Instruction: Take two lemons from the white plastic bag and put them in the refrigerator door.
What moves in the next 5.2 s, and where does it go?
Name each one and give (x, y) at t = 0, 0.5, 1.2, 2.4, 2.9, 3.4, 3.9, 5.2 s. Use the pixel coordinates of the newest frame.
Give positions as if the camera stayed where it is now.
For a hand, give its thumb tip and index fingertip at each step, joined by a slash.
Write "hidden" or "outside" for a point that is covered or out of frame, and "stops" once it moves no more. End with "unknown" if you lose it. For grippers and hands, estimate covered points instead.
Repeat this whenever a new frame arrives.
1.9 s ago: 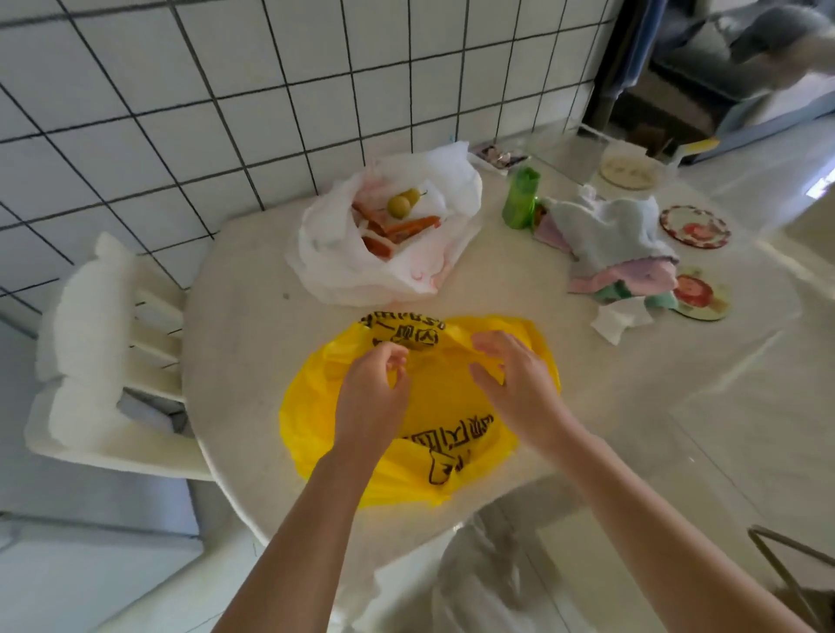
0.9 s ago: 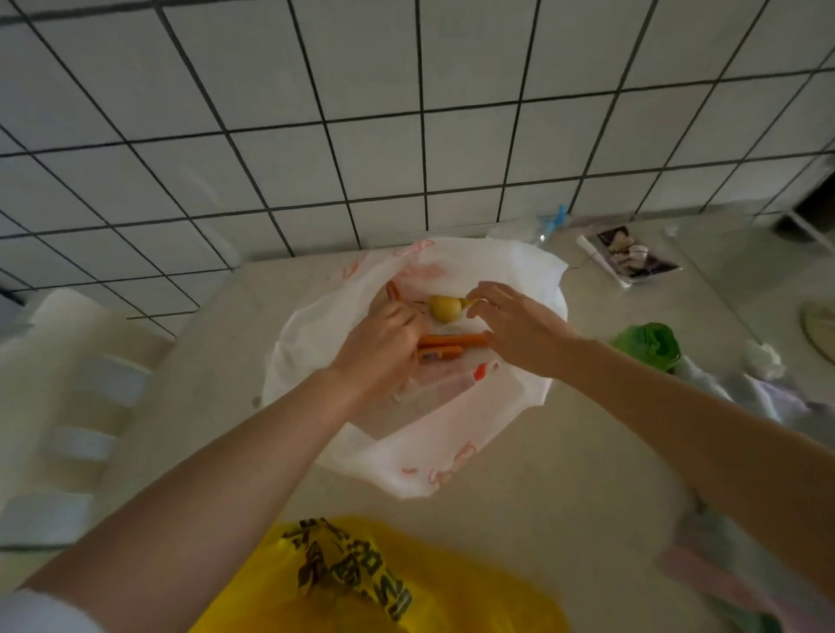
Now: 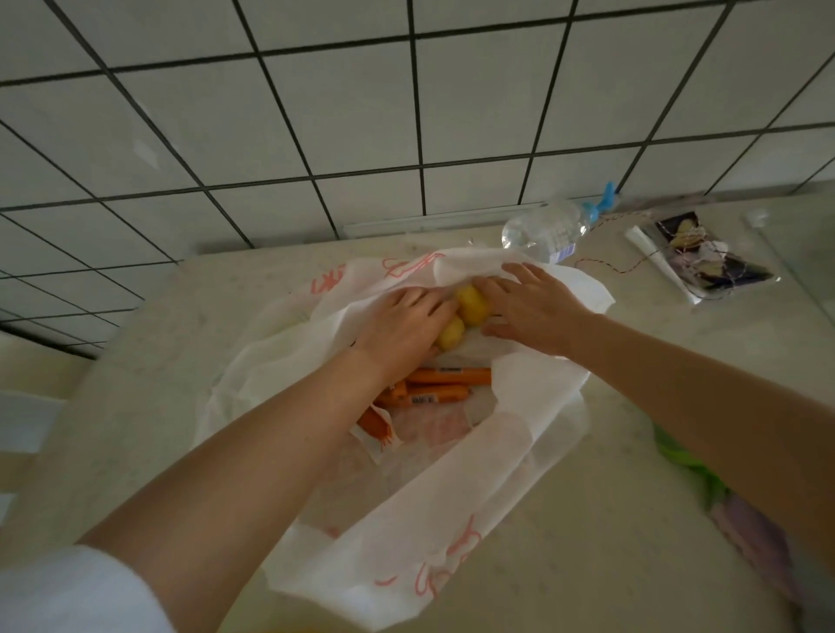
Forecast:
yellow lemon: (450, 332) (417, 331) outside hidden hidden hidden hidden hidden
yellow lemon: (471, 303) (473, 309) outside hidden hidden hidden hidden hidden
left hand: (439, 333)/(453, 301) (428, 350)/(425, 294) outside unknown
right hand: (486, 329)/(481, 281) (477, 335)/(478, 285) outside unknown

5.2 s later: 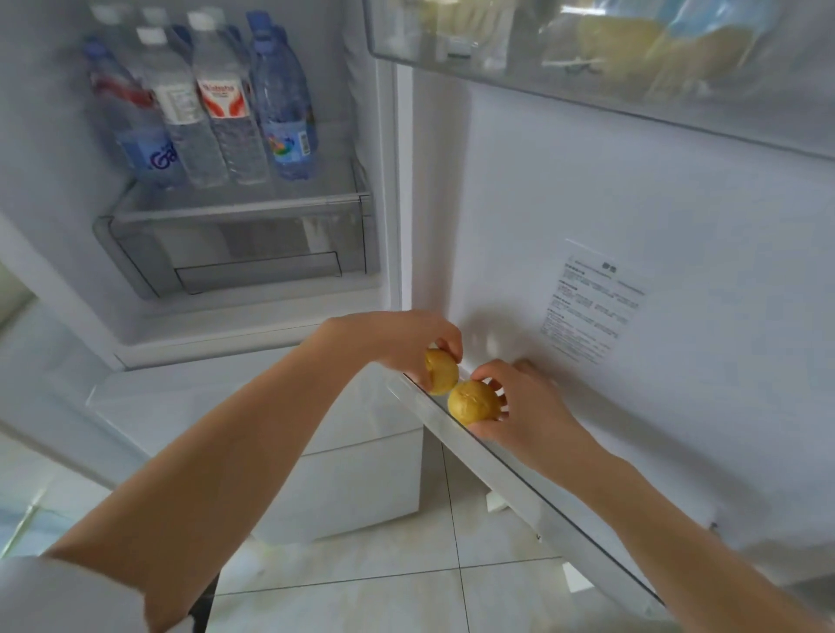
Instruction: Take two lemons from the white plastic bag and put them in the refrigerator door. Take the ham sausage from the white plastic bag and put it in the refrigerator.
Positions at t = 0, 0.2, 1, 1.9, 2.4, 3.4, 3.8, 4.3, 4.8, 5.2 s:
yellow lemon: (438, 371) (435, 375) (424, 388) (424, 388) hidden hidden hidden hidden hidden hidden
yellow lemon: (472, 403) (468, 406) (459, 415) (459, 415) hidden hidden hidden hidden hidden hidden
left hand: (428, 388)/(458, 358) (426, 389)/(453, 365) (439, 369)/(456, 358) outside outside outside outside (816, 303)/(805, 298) (749, 266)/(748, 268) (718, 256)/(708, 263)
right hand: (469, 423)/(469, 381) (462, 421)/(466, 384) (476, 426)/(482, 384) outside outside outside outside outside (803, 267)/(791, 259) (755, 267)/(740, 259)

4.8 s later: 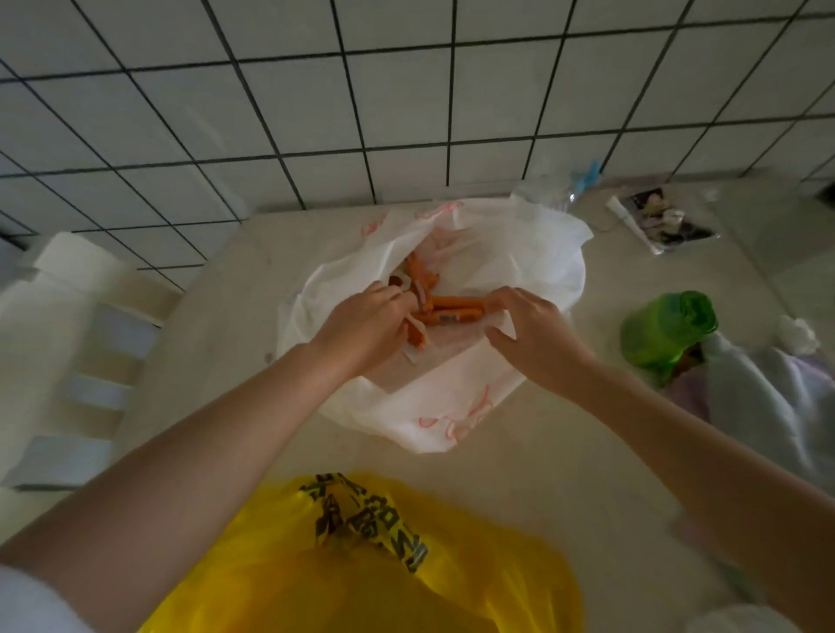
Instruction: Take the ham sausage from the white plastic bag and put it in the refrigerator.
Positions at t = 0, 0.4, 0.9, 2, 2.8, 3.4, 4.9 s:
bunch of orange ham sausages: (417, 277) (432, 283) (436, 267) (434, 266) (359, 285) (374, 293) (355, 250)
bunch of orange ham sausages: (455, 309) (455, 309) (446, 307) (457, 304) (452, 291) (444, 324) (432, 290)
left hand: (400, 317)/(416, 313) (432, 261)/(424, 270) (416, 289)/(421, 264) (420, 270)/(423, 264) (369, 289)/(369, 278) (398, 315)/(394, 305) (379, 270)/(363, 267)
right hand: (490, 327)/(484, 303) (474, 294)/(466, 270) (465, 302)/(455, 293) (476, 304)/(468, 296) (450, 318)/(448, 296) (461, 323)/(461, 325) (449, 290)/(438, 284)

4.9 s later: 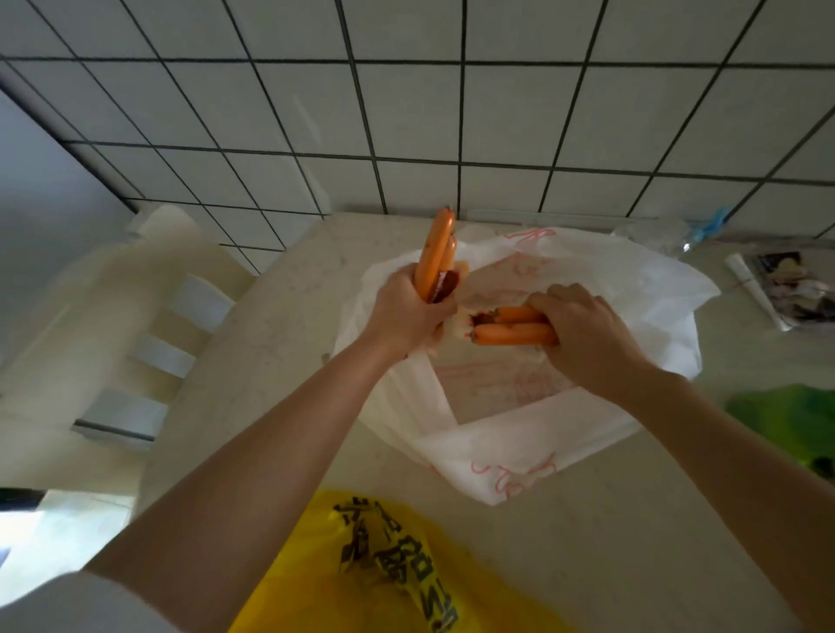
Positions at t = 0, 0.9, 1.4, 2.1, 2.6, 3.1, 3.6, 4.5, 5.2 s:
bunch of orange ham sausages: (436, 268) outside hidden hidden outside outside outside hidden hidden
bunch of orange ham sausages: (514, 328) outside outside outside outside outside outside hidden hidden
left hand: (460, 295)/(443, 288) outside outside unknown
right hand: (533, 331)/(522, 321) outside outside unknown

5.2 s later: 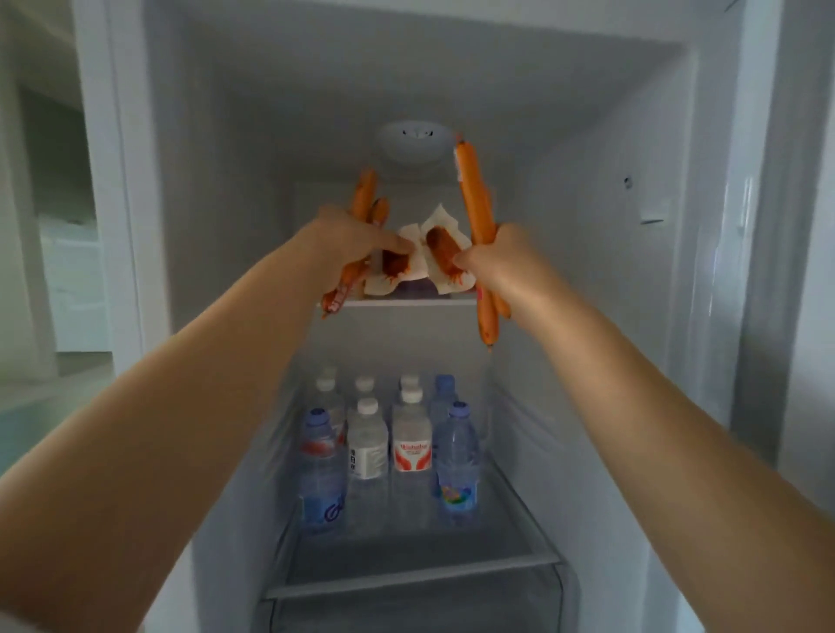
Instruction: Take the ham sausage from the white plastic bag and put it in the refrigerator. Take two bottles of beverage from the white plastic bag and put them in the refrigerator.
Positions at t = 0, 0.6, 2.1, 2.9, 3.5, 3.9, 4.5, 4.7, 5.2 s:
bunch of orange ham sausages: (357, 244) (362, 261) (459, 282) (477, 287) (477, 287) (477, 287) hidden hidden hidden
bunch of orange ham sausages: (479, 243) (453, 258) (506, 279) (508, 287) (508, 287) (508, 287) hidden hidden hidden
left hand: (421, 238)/(384, 190) (401, 274)/(382, 225) (458, 277)/(462, 277) (465, 236)/(467, 225) (500, 434)/(504, 402) outside unknown
right hand: (457, 252)/(471, 253) (425, 264)/(437, 266) (490, 270)/(501, 281) (502, 237)/(501, 245) (536, 445)/(542, 404) outside unknown

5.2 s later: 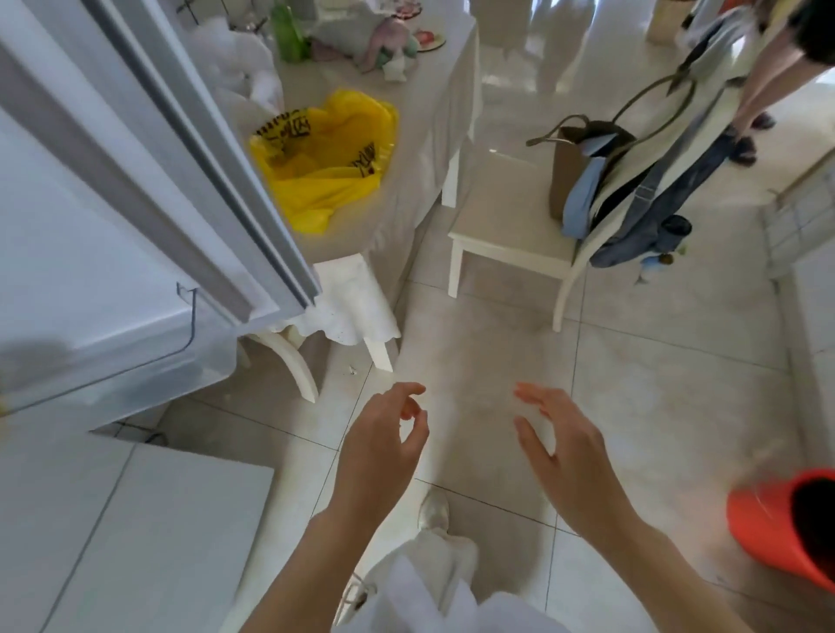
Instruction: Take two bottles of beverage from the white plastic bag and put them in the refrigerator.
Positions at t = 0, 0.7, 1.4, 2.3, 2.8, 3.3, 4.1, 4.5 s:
white plastic bag: (237, 76) (237, 76) (237, 76) (237, 76) (237, 76) (213, 94) (220, 106) (217, 115)
small yellow-labeled beverage bottle: hidden hidden hidden hidden hidden (161, 88) (161, 88) (153, 113)
left hand: (423, 413)/(426, 392) (438, 205)/(435, 194) (359, 113)/(351, 104) (242, 43)/(233, 41) (205, 74)/(206, 70) (173, 121)/(154, 103) (166, 108)/(161, 112) (170, 133)/(129, 122)
right hand: (516, 419)/(513, 390) (498, 185)/(495, 168) (412, 79)/(402, 70) (278, 33)/(265, 28) (224, 52)/(206, 46) (240, 81)/(202, 70) (255, 106)/(228, 111) (234, 103)/(212, 106)

